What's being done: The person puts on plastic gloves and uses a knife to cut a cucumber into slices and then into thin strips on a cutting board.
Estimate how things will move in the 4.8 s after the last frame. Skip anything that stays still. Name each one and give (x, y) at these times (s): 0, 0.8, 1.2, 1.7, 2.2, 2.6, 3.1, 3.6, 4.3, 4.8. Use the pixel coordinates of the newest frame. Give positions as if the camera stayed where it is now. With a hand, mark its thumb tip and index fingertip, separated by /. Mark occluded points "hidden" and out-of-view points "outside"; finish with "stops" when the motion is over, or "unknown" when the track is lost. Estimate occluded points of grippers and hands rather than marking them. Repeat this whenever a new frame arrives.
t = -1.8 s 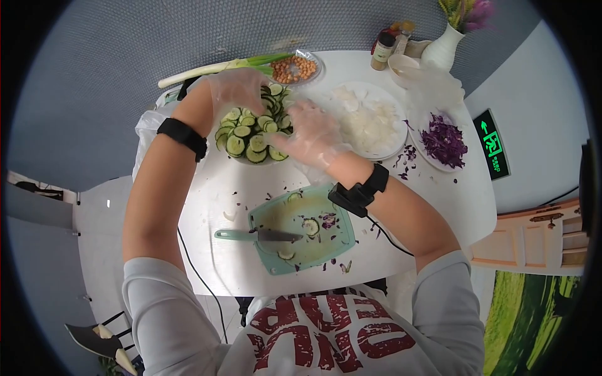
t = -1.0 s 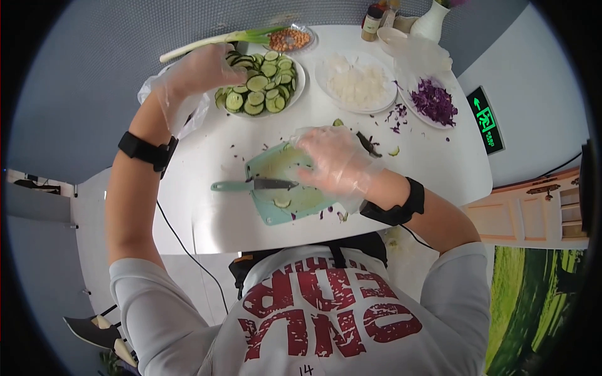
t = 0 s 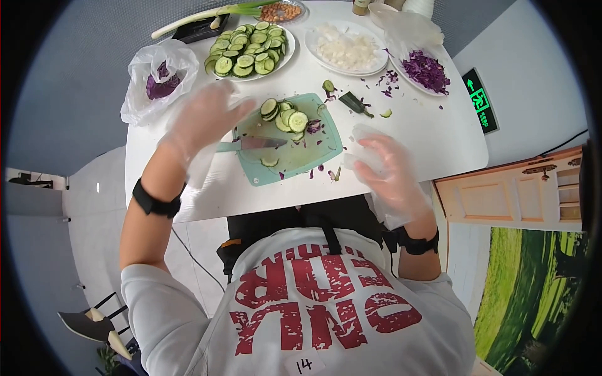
knife with mint green handle: (244, 144) (243, 147) (242, 147) (231, 149) (216, 158) (214, 164) (213, 167) (199, 159) (229, 165) (235, 164)
round cucumber slice: hidden hidden hidden (263, 106) (238, 99) stops
round cucumber slice: hidden hidden hidden (261, 104) (227, 102) (227, 102) (240, 119) (254, 136) (261, 143) (261, 143)
left hand: (253, 110)/(231, 102) (218, 164)/(225, 150) (223, 163)/(225, 151) (214, 172)/(210, 167) (204, 180)/(201, 174) (203, 184)/(200, 176) (200, 187)/(196, 180) (193, 183)/(191, 175) (217, 184)/(217, 179) (225, 181)/(226, 175)
right hand: (355, 164)/(362, 143) (300, 117)/(303, 99) (274, 104)/(285, 101) (273, 96)/(271, 95) (261, 103)/(268, 90) (234, 107)/(239, 96) (240, 109)/(243, 104) (257, 135)/(256, 128) (278, 168)/(267, 139) (280, 191)/(277, 155)

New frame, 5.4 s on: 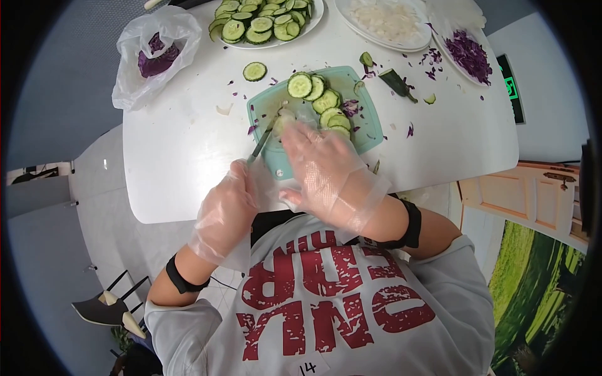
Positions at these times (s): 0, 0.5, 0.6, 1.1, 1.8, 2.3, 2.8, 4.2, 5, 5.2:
right hand: (287, 189)/(289, 134) (289, 188)/(291, 138) (289, 187)/(292, 137) (288, 189)/(291, 137) (288, 187)/(291, 134) (289, 184)/(292, 135) (288, 182)/(292, 139) (294, 169)/(292, 136) (298, 177)/(297, 144) (296, 175)/(294, 140)

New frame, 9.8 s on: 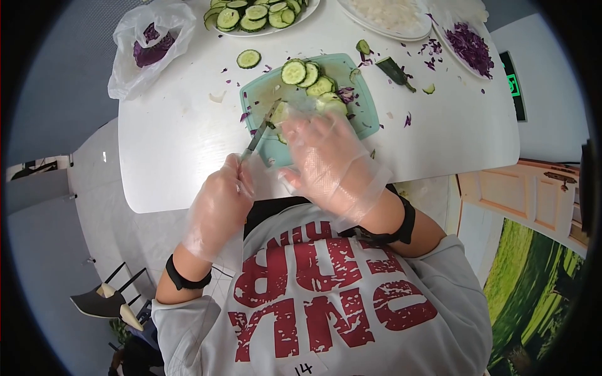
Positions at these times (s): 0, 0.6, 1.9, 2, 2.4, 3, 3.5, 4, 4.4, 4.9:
knife with mint green handle: (253, 144) (257, 137) (256, 142) (258, 141) (258, 138) (254, 134) (257, 139) (254, 126) (259, 140) (262, 138)
left hand: (243, 168)/(237, 174) (249, 160)/(242, 169) (248, 162)/(242, 170) (253, 162)/(243, 172) (250, 159)/(243, 166) (246, 159)/(239, 165) (248, 159)/(240, 166) (244, 146)/(238, 154) (251, 158)/(243, 169) (254, 158)/(245, 169)

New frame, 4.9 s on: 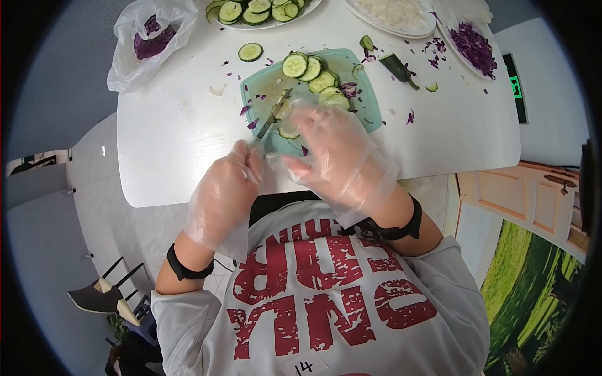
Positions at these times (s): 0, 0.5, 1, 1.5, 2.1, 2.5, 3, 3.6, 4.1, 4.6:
knife with mint green handle: (262, 132) (263, 132) (263, 127) (253, 126) (236, 131) (235, 127) (221, 134) (257, 137) stops
left hand: (254, 152)/(245, 164) (254, 152)/(246, 161) (252, 151)/(247, 158) (248, 145)/(239, 153) (235, 145)/(225, 153) (231, 148)/(222, 145) (220, 148)/(212, 159) (252, 156)/(241, 170) (253, 156)/(243, 171) (247, 154)/(243, 166)
right hand: (292, 161)/(296, 124) (295, 157)/(294, 117) (295, 156)/(293, 116) (290, 149)/(274, 84) (284, 152)/(252, 92) (284, 134)/(267, 93) (314, 121)/(325, 51) (318, 147)/(311, 121) (300, 166)/(298, 133) (300, 164)/(292, 132)

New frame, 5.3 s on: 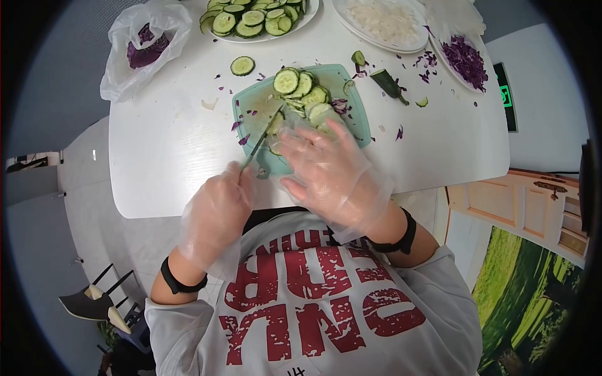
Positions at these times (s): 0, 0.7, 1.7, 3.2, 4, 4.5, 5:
knife with mint green handle: (252, 154) (252, 148) (253, 150) (253, 152) (238, 148) (221, 146) (253, 155)
left hand: (245, 172)/(236, 183) (248, 162)/(238, 171) (249, 166)/(237, 180) (246, 170)/(239, 179) (229, 163)/(221, 160) (213, 166)/(203, 170) (238, 176)/(235, 181)
right hand: (288, 182)/(282, 149) (287, 181)/(285, 151) (287, 179)/(284, 149) (293, 172)/(285, 132) (286, 168)/(260, 129) (301, 141)/(305, 86) (306, 179)/(306, 150)

